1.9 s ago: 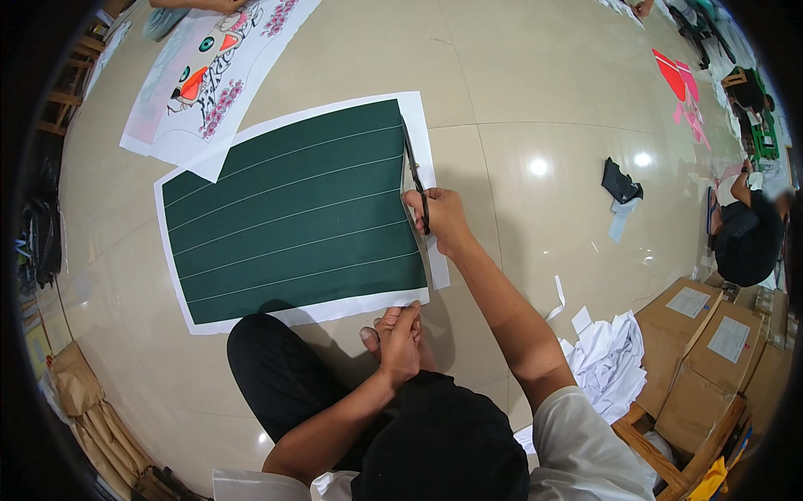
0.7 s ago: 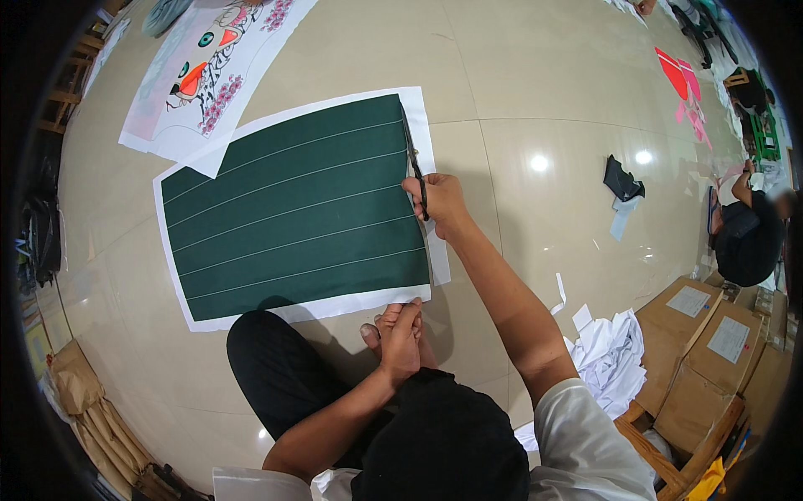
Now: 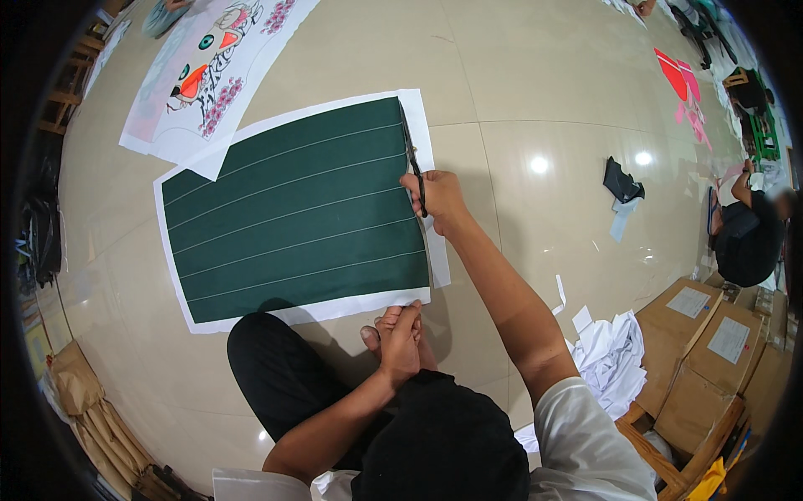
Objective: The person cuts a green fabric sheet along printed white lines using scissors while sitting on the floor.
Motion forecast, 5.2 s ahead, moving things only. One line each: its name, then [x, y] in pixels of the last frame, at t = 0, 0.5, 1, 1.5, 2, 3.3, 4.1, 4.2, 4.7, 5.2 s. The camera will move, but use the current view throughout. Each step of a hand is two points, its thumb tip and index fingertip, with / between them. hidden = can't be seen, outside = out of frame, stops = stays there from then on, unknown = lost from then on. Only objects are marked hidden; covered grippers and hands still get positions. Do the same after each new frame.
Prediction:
green striped fabric sheet: [295, 209] [295, 209] [296, 209] [296, 210] [295, 210] [311, 221] [314, 218] [339, 206] [500, 172] [485, 167]
black scissors: [417, 165] [415, 158] [416, 155] [413, 154] [412, 141] [605, 341] [448, 215] [466, 230] [529, 277] [522, 284]
white fabric strip: [427, 163] [427, 163] [427, 163] [427, 163] [427, 163] [577, 338] hidden hidden hidden hidden
left hand: [409, 303]/[418, 304] [409, 303]/[417, 307] [410, 303]/[419, 305] [410, 303]/[418, 307] [411, 303]/[420, 305] [316, 187]/[265, 175] [370, 170]/[322, 143] [420, 179]/[383, 137] [495, 217]/[500, 176] [429, 233]/[436, 189]
right hand: [403, 180]/[418, 191] [402, 173]/[415, 184] [401, 171]/[414, 180] [399, 168]/[412, 178] [399, 157]/[412, 166] [594, 337]/[590, 351] [443, 241]/[461, 235] [460, 258]/[479, 254] [509, 295]/[522, 298] [507, 305]/[521, 307]

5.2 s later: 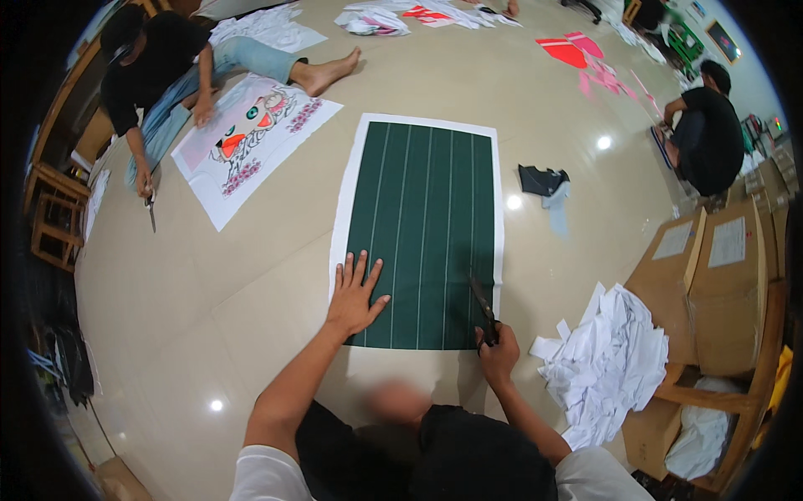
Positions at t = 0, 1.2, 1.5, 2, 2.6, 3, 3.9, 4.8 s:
green striped fabric sheet: [420, 229] [426, 234] [430, 240] stops
black scissors: [486, 309] [488, 385] [485, 392] [477, 394] [478, 386] stops
left hand: [387, 297]/[380, 262] [467, 364]/[473, 334] [462, 377]/[469, 348] [463, 370]/[465, 366] [467, 350]/[468, 356] [475, 351]/[473, 358] stops
right hand: [480, 332]/[494, 330] [478, 401]/[480, 414] [477, 410]/[478, 420] [470, 410]/[469, 421] [469, 404]/[470, 415] [467, 400]/[467, 411] stops

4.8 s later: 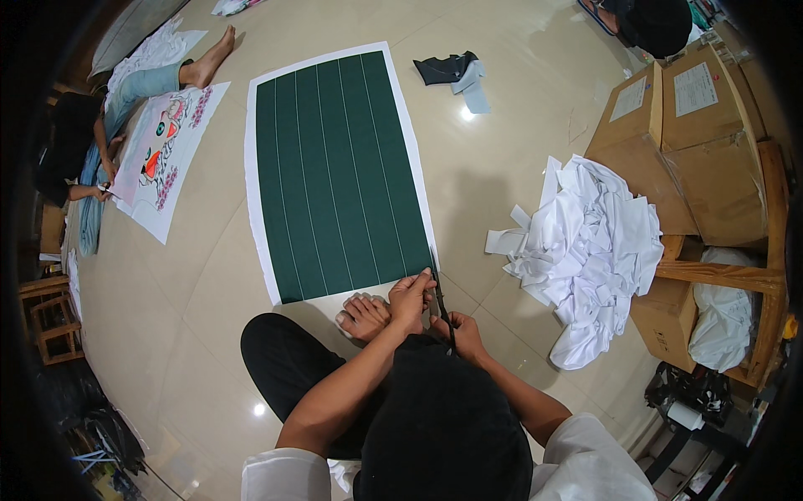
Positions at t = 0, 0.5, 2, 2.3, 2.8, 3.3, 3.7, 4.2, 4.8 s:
black scissors: [442, 302] [442, 301] [441, 297] [440, 293] [441, 294] [441, 293] [441, 286] stops
right hand: [432, 318]/[439, 329] [433, 320]/[441, 332] [437, 318]/[444, 328] [435, 314]/[443, 322] [435, 314]/[441, 322] [436, 314]/[443, 323] [435, 307]/[441, 315] stops

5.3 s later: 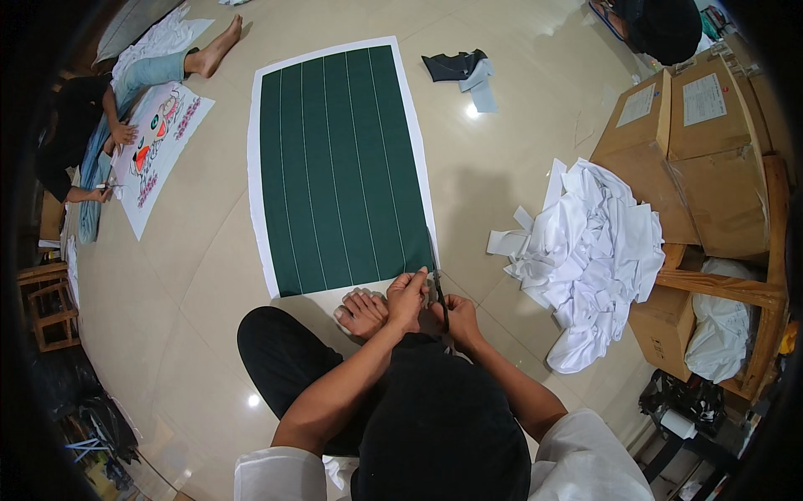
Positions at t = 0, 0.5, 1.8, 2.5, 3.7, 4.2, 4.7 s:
black scissors: [438, 283] [439, 279] [438, 275] [437, 263] stops
right hand: [432, 305]/[440, 313] [432, 301]/[441, 311] [431, 298]/[438, 305] [429, 284]/[435, 291] [429, 286]/[435, 293] [429, 279]/[434, 287] [426, 279]/[433, 287]

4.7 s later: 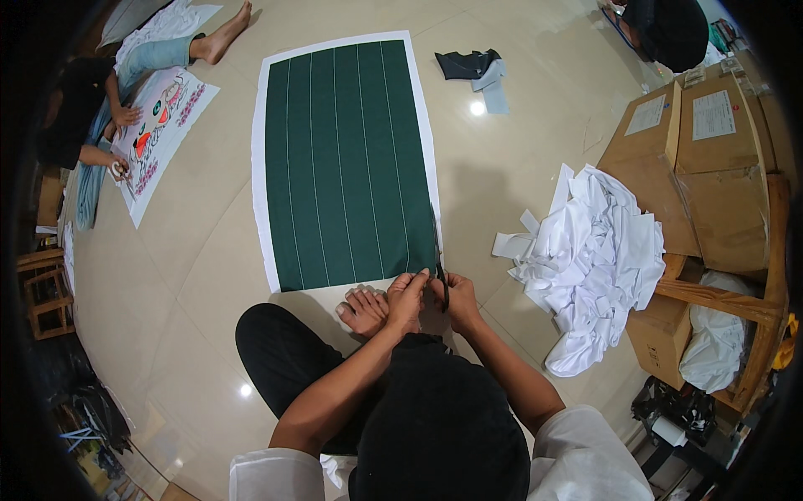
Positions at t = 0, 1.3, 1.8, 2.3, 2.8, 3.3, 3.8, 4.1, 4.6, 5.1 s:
black scissors: [440, 258] [440, 252] [440, 251] [440, 247] [439, 248] [440, 251] [438, 247] stops
right hand: [429, 280]/[437, 288] [430, 271]/[435, 281] [432, 271]/[438, 281] [427, 264]/[437, 277] [428, 266]/[436, 279] [427, 268]/[437, 281] [427, 264]/[438, 278] [425, 259]/[437, 273] [426, 263]/[437, 274] [426, 256]/[436, 272]

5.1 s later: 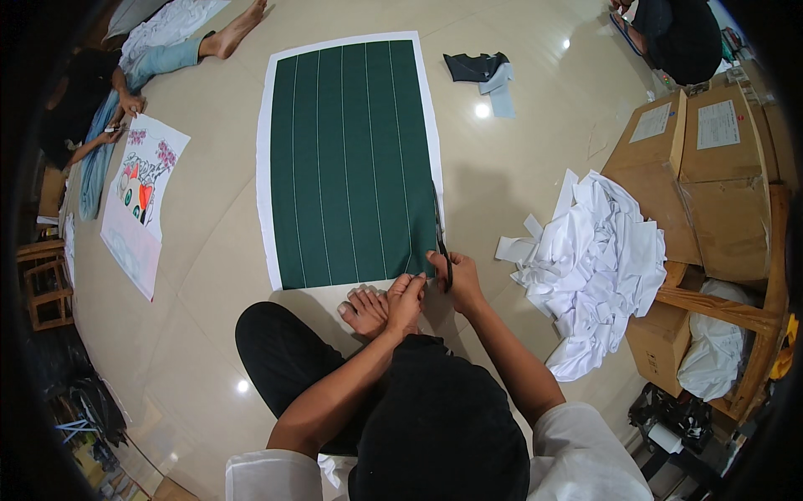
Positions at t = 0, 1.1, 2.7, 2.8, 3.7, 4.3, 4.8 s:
black scissors: [443, 238] [443, 233] [439, 217] [439, 217] [440, 210] stops
right hand: [431, 252]/[440, 268] [430, 250]/[442, 263] [429, 230]/[440, 244] [429, 230]/[440, 244] [429, 223]/[440, 237] stops

